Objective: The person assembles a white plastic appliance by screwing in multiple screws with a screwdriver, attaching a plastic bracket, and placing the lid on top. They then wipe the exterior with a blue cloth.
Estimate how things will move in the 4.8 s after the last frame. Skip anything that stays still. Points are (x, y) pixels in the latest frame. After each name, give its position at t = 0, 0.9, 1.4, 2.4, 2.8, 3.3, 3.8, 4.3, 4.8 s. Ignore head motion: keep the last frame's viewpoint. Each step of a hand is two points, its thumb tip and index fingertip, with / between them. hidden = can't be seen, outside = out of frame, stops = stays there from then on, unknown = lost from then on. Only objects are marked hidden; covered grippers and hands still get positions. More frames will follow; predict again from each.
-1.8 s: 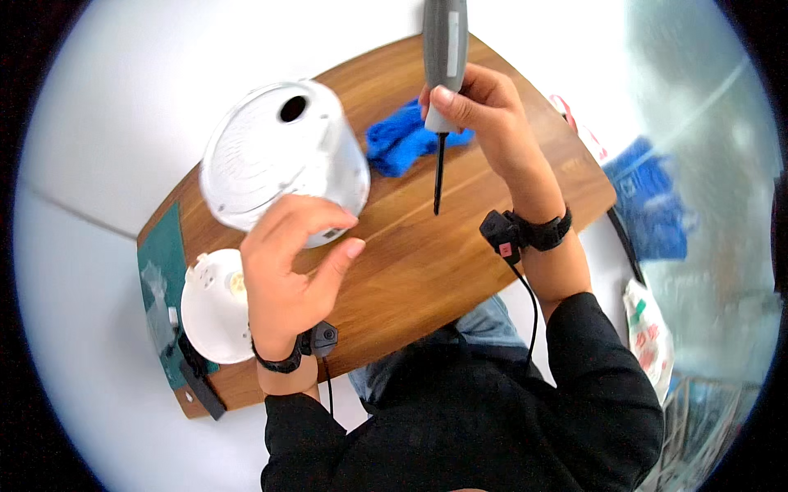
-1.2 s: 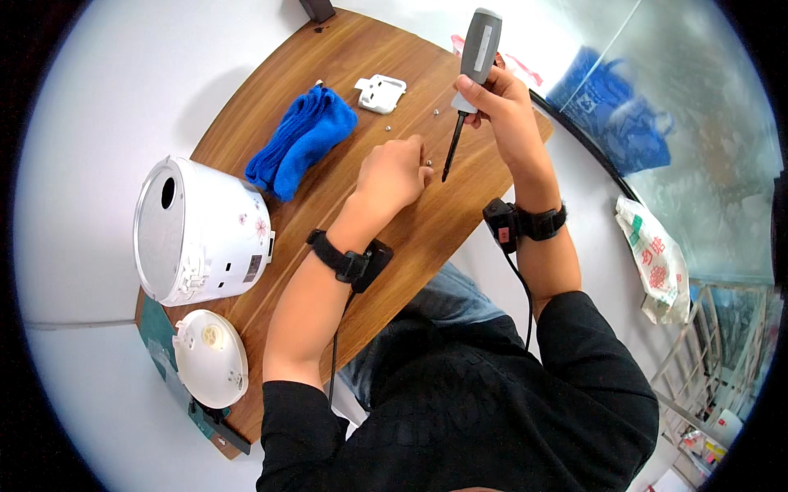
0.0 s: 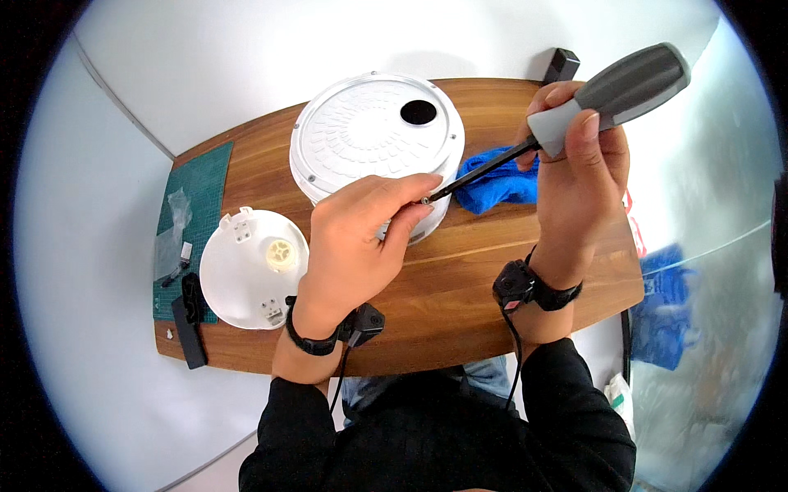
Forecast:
grey-handled screwdriver: (566, 125) (545, 122) (459, 87) (426, 83) (401, 78) (418, 77) (371, 103) (403, 81) (401, 83)
left hand: (414, 204)/(428, 184) (409, 197)/(422, 179) (388, 179)/(396, 162) (413, 175)/(402, 160) (397, 173)/(402, 162) (395, 166)/(403, 153) (409, 166)/(407, 153) (403, 173)/(404, 163) (402, 167)/(403, 162)
right hand: (587, 120)/(558, 98) (590, 113)/(534, 90) (451, 77)/(436, 66) (408, 66)/(399, 66) (403, 67)/(382, 44) (388, 85)/(385, 44) (352, 146)/(357, 46) (370, 94)/(392, 36) (398, 89)/(386, 46)

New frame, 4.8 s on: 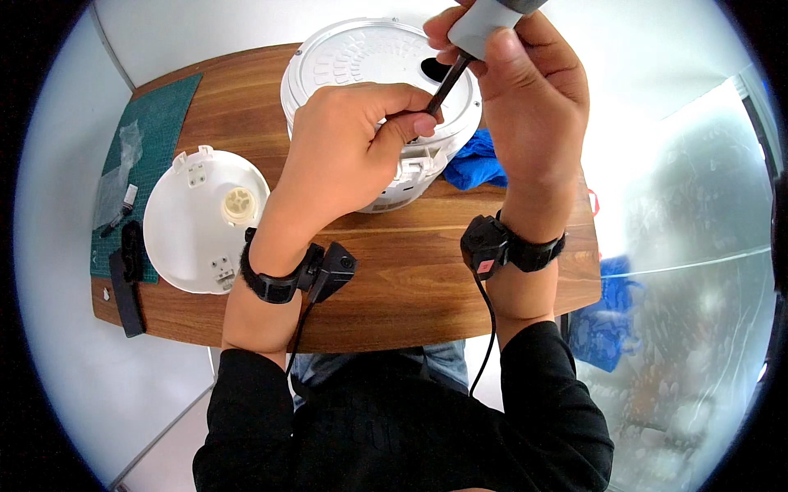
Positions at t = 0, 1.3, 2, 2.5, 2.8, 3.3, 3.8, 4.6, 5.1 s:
grey-handled screwdriver: (483, 27) outside (506, 87) (480, 91) (581, 125) (624, 239) (614, 228) (624, 151) (607, 113)
small metal screw: (545, 241) (545, 241) (545, 241) (545, 241) (545, 241) (545, 241) (530, 237) (503, 208) (464, 170)
left hand: (419, 122)/(420, 117) (424, 151)/(425, 117) (396, 176)/(426, 130) (356, 156)/(363, 122) (421, 172)/(437, 145) (530, 244)/(532, 229) (527, 233)/(526, 227) (497, 217)/(504, 213) (451, 172)/(461, 153)
right hand: (491, 30)/outside (441, 4)/outside (504, 94)/(483, 79) (480, 103)/(457, 99) (580, 129)/(566, 130) (620, 233)/(618, 231) (608, 225)/(609, 220) (634, 148)/(617, 130) (615, 108)/(601, 86)

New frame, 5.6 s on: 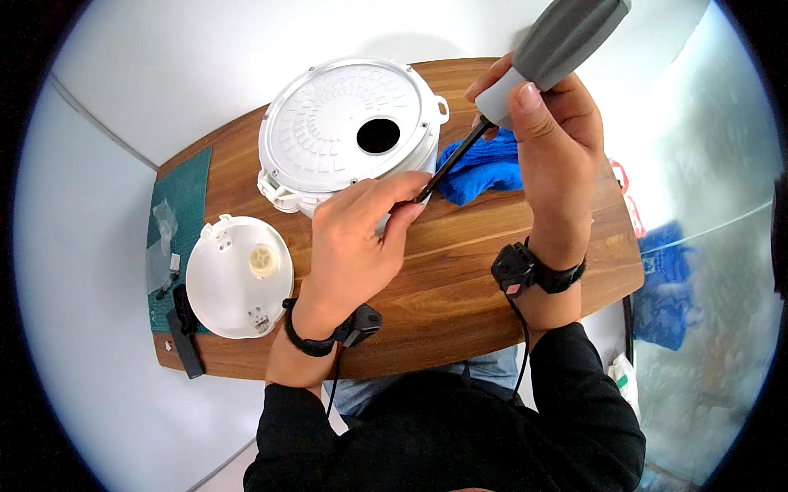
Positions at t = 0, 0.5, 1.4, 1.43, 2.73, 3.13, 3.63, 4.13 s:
grey-handled screwdriver: (511, 92) (503, 97) (499, 112) (498, 112) (336, 53) (340, 54) (337, 55) (334, 60)
small metal screw: (415, 200) (413, 205) (408, 214) (407, 214) (357, 172) (361, 173) (354, 180) (343, 192)
left hand: (410, 206)/(416, 182) (411, 209)/(416, 185) (404, 218)/(416, 186) (404, 218)/(416, 186) (348, 173)/(350, 151) (351, 175)/(353, 156) (362, 162)/(354, 151) (359, 163)/(364, 142)
right hand: (523, 89)/(491, 61) (517, 105)/(481, 69) (512, 124)/(481, 84) (512, 124)/(479, 83) (298, 68)/(311, 51) (297, 79)/(327, 66) (275, 94)/(325, 63) (300, 84)/(312, 62)

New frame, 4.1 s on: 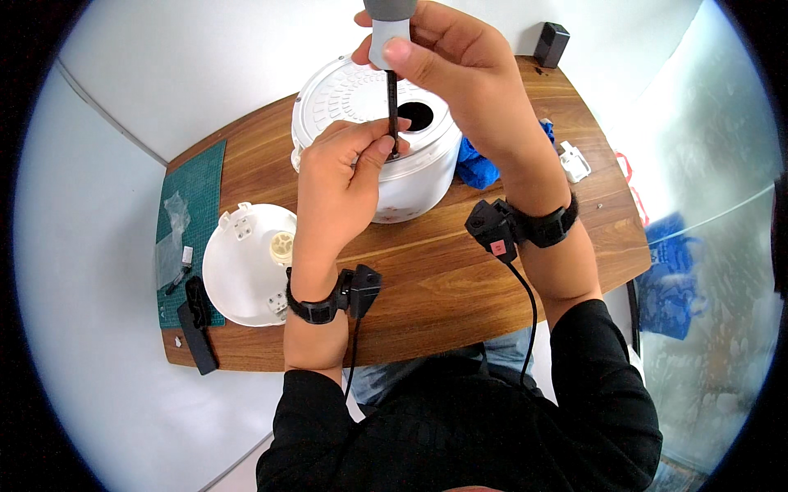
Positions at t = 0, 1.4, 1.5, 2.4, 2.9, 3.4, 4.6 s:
grey-handled screwdriver: (390, 39) (378, 42) (384, 40) (376, 54) (377, 52) (443, 36) (471, 74)
left hand: (396, 141)/(400, 123) (403, 133)/(408, 118) (404, 134)/(405, 117) (403, 135)/(399, 127) (411, 142)/(408, 125) (420, 164)/(409, 145) (385, 174)/(386, 160)
right hand: (363, 56)/(365, 41) (372, 51)/(351, 30) (358, 62)/(349, 39) (350, 70)/(347, 49) (368, 52)/(354, 38) (452, 22)/outside (476, 99)/(464, 97)

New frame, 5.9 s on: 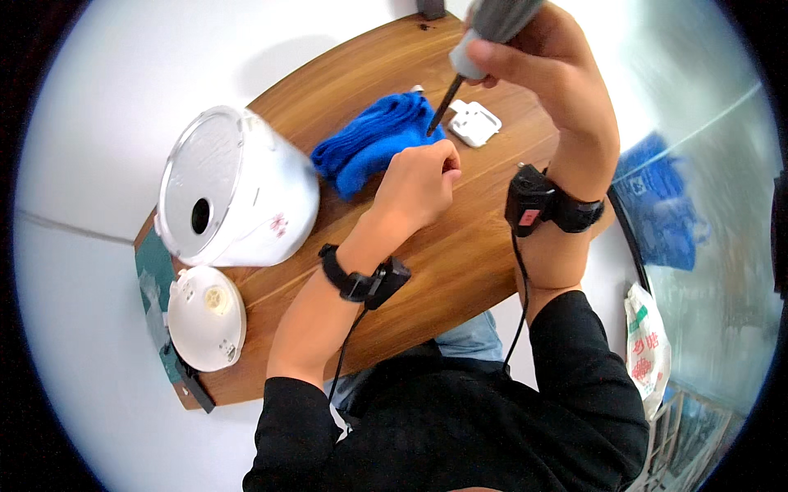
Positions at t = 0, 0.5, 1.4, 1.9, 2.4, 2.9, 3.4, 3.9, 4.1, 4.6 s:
grey-handled screwdriver: (475, 52) (316, 68) (198, 158) (134, 184) (137, 169) (143, 154) (150, 149) (152, 143) (160, 146) (156, 152)
small metal screw: hidden hidden (290, 228) (264, 204) (270, 182) hidden hidden hidden hidden (241, 208)
left hand: (454, 173)/(450, 168) (291, 246)/(287, 239) (247, 253)/(227, 220) (226, 229)/(214, 213) (234, 208)/(223, 193) (227, 207)/(218, 196) (230, 190)/(232, 182) (225, 191)/(224, 179) (231, 191)/(228, 181) (222, 194)/(230, 180)
right hand: (471, 45)/(468, 20) (321, 36)/(297, 48) (185, 155)/(193, 134) (120, 193)/(129, 175) (118, 201)/(139, 169) (124, 200)/(149, 159) (122, 197)/(141, 151) (140, 182)/(156, 144) (138, 209)/(155, 142) (148, 195)/(157, 149)

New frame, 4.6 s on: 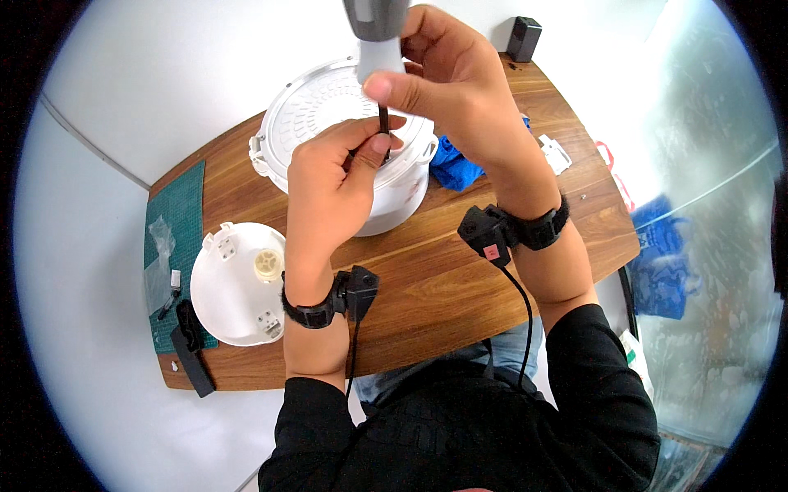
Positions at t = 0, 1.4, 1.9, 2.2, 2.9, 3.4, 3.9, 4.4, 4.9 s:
grey-handled screwdriver: (379, 52) (381, 44) (374, 45) (379, 52) (396, 47) (396, 49) (409, 46) (525, 118) (524, 174)
left hand: (385, 136)/(393, 127) (386, 131)/(391, 121) (379, 129)/(396, 118) (384, 133)/(387, 115) (387, 131)/(392, 122) (384, 160)/(397, 125) (380, 164)/(399, 123) (376, 164)/(395, 119) (364, 164)/(390, 129)
right hand: (352, 86)/(361, 52) (336, 83)/(348, 55) (352, 66)/(349, 39) (347, 82)/(356, 41) (375, 67)/(368, 41) (367, 74)/(377, 46) (384, 54)/(388, 31) (518, 107)/(503, 106) (516, 161)/(507, 155)

